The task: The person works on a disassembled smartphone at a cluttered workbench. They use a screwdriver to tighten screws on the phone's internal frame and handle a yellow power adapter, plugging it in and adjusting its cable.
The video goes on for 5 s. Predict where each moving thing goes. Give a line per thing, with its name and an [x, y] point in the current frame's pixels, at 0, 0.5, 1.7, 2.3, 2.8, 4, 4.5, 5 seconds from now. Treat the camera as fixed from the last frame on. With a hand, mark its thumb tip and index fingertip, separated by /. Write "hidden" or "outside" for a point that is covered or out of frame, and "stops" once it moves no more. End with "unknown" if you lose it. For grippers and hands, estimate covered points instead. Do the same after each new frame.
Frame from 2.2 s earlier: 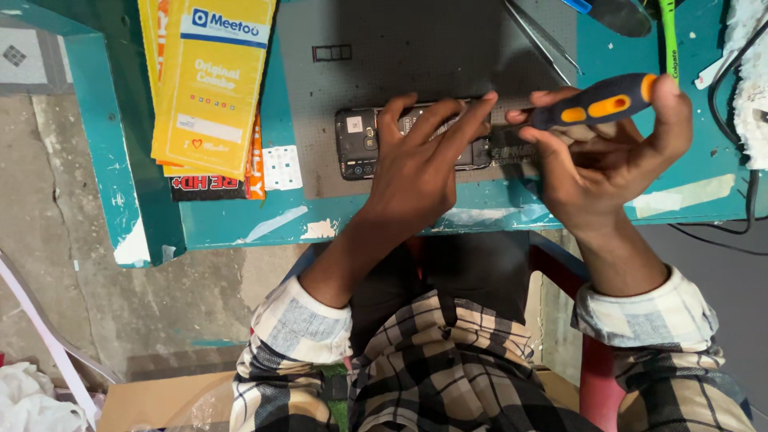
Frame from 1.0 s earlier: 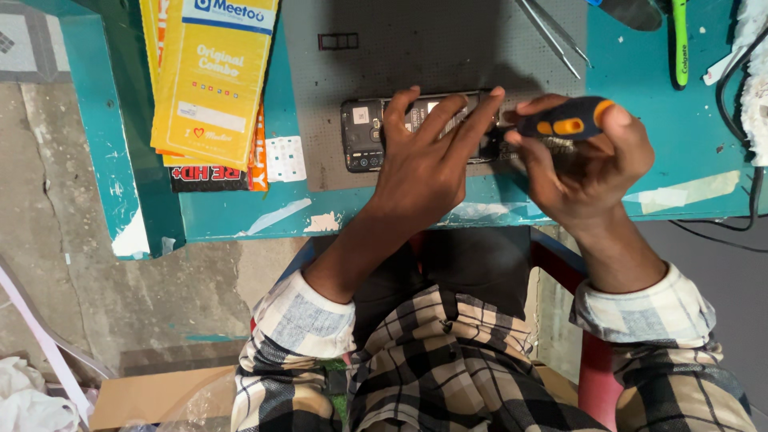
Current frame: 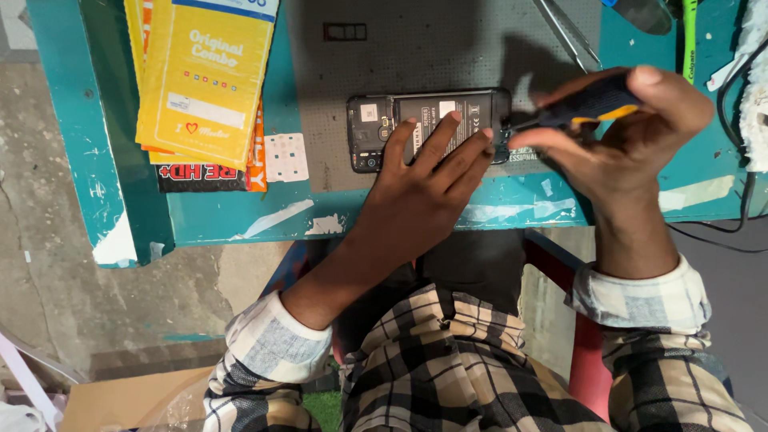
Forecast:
black and orange screwdriver: [576, 106] [576, 98] [564, 103] [565, 103] [568, 108] [559, 113] [561, 102] [559, 115]
right hand: [517, 149]/[623, 83] [521, 150]/[615, 77] [504, 142]/[610, 79] [530, 140]/[611, 81] [530, 139]/[609, 73] [511, 153]/[594, 91] [518, 140]/[594, 78] [514, 144]/[600, 89]

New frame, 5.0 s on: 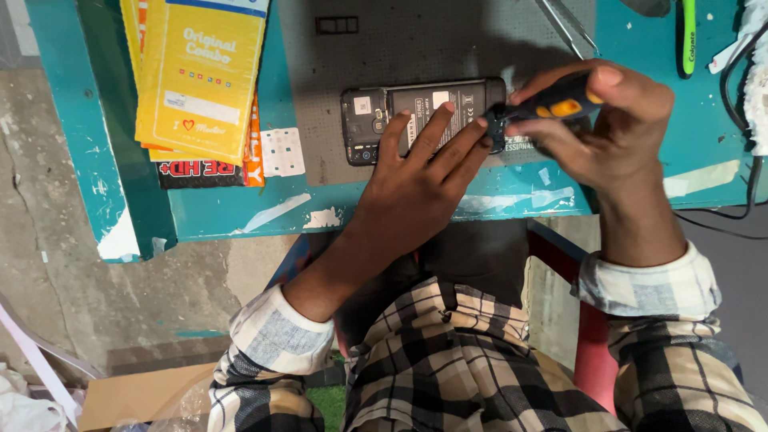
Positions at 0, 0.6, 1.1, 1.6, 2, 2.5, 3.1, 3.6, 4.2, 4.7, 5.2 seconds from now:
black and orange screwdriver: [552, 101] [547, 91] [566, 86] [559, 91] [552, 94] [544, 98] [528, 105] [530, 97] [522, 87] [515, 89] [521, 82]
left hand: [467, 168]/[480, 137] [465, 170]/[480, 138] [467, 171]/[482, 139] [469, 169]/[485, 136] [466, 174]/[485, 140] [461, 178]/[483, 143] [463, 177]/[483, 142] [462, 177]/[480, 145] outside unknown
right hand: [509, 132]/[590, 73] [514, 131]/[580, 66] [538, 107]/[594, 59] [511, 128]/[588, 70] [529, 121]/[589, 67] [527, 125]/[570, 63] [510, 130]/[557, 70] [508, 129]/[567, 63] [511, 110]/[552, 48] [504, 115]/[539, 47] [495, 111]/[554, 35]

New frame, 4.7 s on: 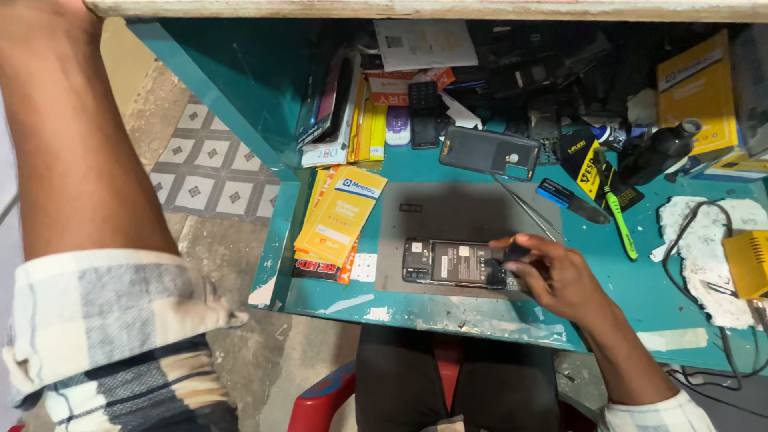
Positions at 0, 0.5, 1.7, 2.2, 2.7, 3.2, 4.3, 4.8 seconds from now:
black and orange screwdriver: [514, 253] [519, 250] [513, 249] [550, 234] [572, 240] [597, 231] hidden [594, 245]
metal tweezers: [532, 210] [532, 210] [532, 210] [532, 210] [532, 210] [529, 214] [519, 198] [519, 198]
left hand: [36, 21]/outside [95, 46]/[118, 23] [176, 141]/[192, 123] [185, 152]/[203, 136] [237, 147]/[249, 147] [238, 153]/[254, 151] [197, 147]/[220, 148] [143, 151]/[177, 116]
right hand: [510, 270]/[524, 230] [505, 268]/[533, 226] [504, 268]/[520, 225] [525, 256]/[566, 217] [579, 270]/[587, 220] [606, 252]/[620, 225] [521, 221]/[514, 214] [489, 219]/[484, 217]

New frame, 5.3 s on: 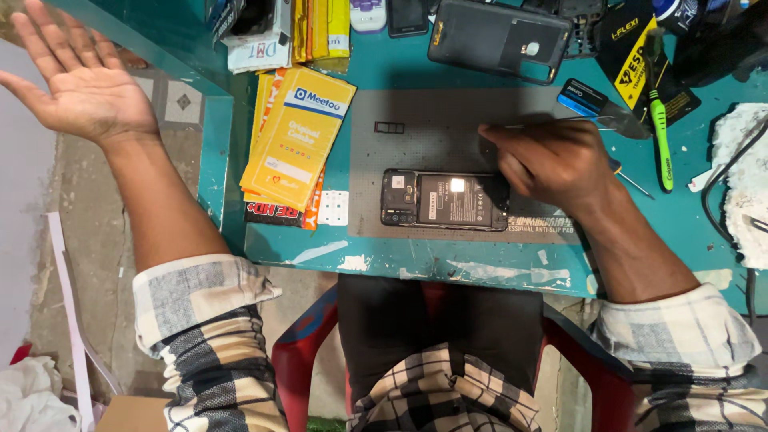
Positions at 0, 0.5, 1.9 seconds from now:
left hand: outside [4, 88]/[8, 17] outside
right hand: [514, 138]/[490, 127] [514, 143]/[498, 145] [507, 136]/[489, 137]

